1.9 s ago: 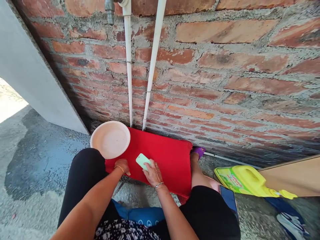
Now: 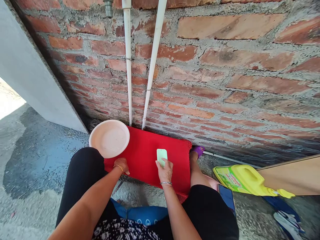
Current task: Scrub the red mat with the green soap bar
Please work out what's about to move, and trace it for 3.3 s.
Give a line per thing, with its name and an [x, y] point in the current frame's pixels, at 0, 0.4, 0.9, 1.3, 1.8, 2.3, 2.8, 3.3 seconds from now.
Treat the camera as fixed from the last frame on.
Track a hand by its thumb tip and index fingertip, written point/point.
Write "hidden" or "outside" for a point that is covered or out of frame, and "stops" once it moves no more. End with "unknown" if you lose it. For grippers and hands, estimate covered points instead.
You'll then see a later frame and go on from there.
green soap bar: [162, 157] [160, 158] [149, 162] [167, 164] [154, 157] [169, 158] [155, 153] [143, 151]
right hand: [157, 161]/[161, 158] [156, 163]/[158, 159] [149, 169]/[149, 163] [163, 168]/[167, 165] [150, 163]/[153, 160] [162, 160]/[169, 160] [151, 158]/[155, 155] [141, 157]/[143, 152]

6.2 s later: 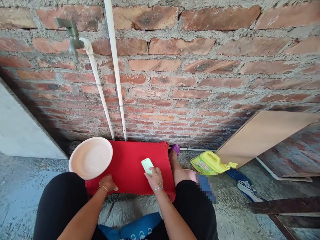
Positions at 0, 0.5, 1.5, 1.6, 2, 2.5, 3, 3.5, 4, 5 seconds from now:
green soap bar: [148, 167] [154, 164] [156, 163] [167, 164] [136, 164] [146, 160] [166, 161] [160, 161] [125, 158] [157, 152]
right hand: [147, 173]/[149, 170] [151, 169]/[153, 167] [153, 169]/[155, 167] [161, 166]/[163, 166] [138, 171]/[138, 168] [145, 166]/[147, 164] [160, 163]/[163, 164] [155, 165]/[158, 164] [123, 165]/[125, 162] [153, 155]/[157, 155]

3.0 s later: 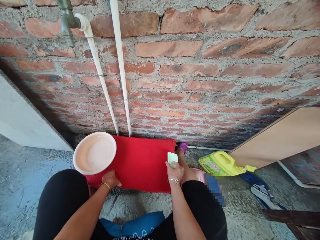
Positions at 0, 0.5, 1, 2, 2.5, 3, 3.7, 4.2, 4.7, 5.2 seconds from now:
green soap bar: [173, 160] [166, 159] [129, 155] [163, 150] [124, 146] [173, 148] [156, 162] [120, 159] [134, 164] [130, 167]
left hand: [118, 186]/[115, 177] [118, 186]/[115, 176] [119, 186]/[115, 175] [118, 186]/[115, 176] [118, 186]/[115, 176] [117, 186]/[115, 176] [119, 186]/[114, 175] [112, 182]/[113, 177] [119, 175]/[118, 175] [135, 171]/[124, 162]
right hand: [166, 162]/[169, 162] [160, 163]/[163, 163] [127, 162]/[129, 159] [159, 153]/[162, 153] [123, 153]/[125, 149] [167, 149]/[170, 151] [151, 164]/[154, 165] [118, 167]/[121, 164] [129, 168]/[133, 169] [153, 178]/[155, 169]

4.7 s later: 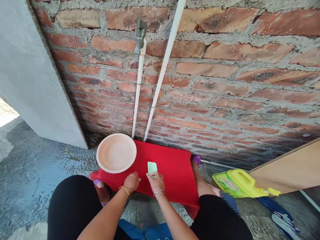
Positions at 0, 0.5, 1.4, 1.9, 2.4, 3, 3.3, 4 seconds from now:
green soap bar: [153, 169] [149, 172] [156, 176] [162, 169] [165, 168] [162, 159] [145, 150] [165, 188]
left hand: [139, 178]/[137, 178] [155, 177]/[143, 166] [157, 184]/[153, 172] [164, 179]/[158, 168] [166, 176]/[161, 164] [164, 166]/[159, 157] [150, 154]/[143, 149] [167, 201]/[162, 186]
right hand: [148, 173]/[151, 175] [172, 187]/[173, 178] [178, 179]/[175, 177] [179, 179]/[176, 178] [177, 179]/[175, 178] [177, 179]/[174, 178] [176, 179]/[174, 177] [178, 177]/[177, 176]

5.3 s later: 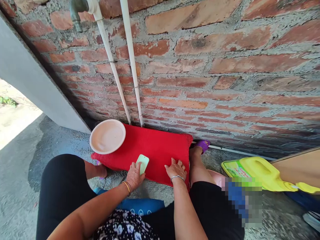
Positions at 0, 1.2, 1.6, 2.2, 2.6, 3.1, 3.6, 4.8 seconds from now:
green soap bar: [142, 164] [129, 145] [154, 157] [158, 159] [135, 151] [138, 143] [134, 136] [141, 130]
left hand: [142, 173]/[140, 163] [133, 149]/[128, 144] [151, 167]/[151, 156] [156, 170]/[157, 158] [137, 159]/[133, 151] [142, 150]/[137, 143] [139, 140]/[134, 136] [145, 133]/[140, 130]

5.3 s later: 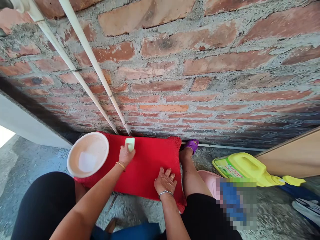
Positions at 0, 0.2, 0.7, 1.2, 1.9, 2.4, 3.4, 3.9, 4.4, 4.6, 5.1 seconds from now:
green soap bar: [130, 145] [131, 150] [127, 166] [133, 177] [152, 170] [163, 166] [149, 153] [135, 140] [164, 144] [141, 148] [186, 159]
left hand: [135, 151]/[130, 145] [135, 157]/[130, 151] [128, 174]/[127, 166] [134, 191]/[138, 182] [125, 182]/[126, 172] [122, 170]/[123, 162] [122, 164]/[122, 156] stops
right hand: [160, 179]/[162, 168] [161, 179]/[163, 169] [159, 178]/[161, 168] [133, 179]/[132, 175] unknown

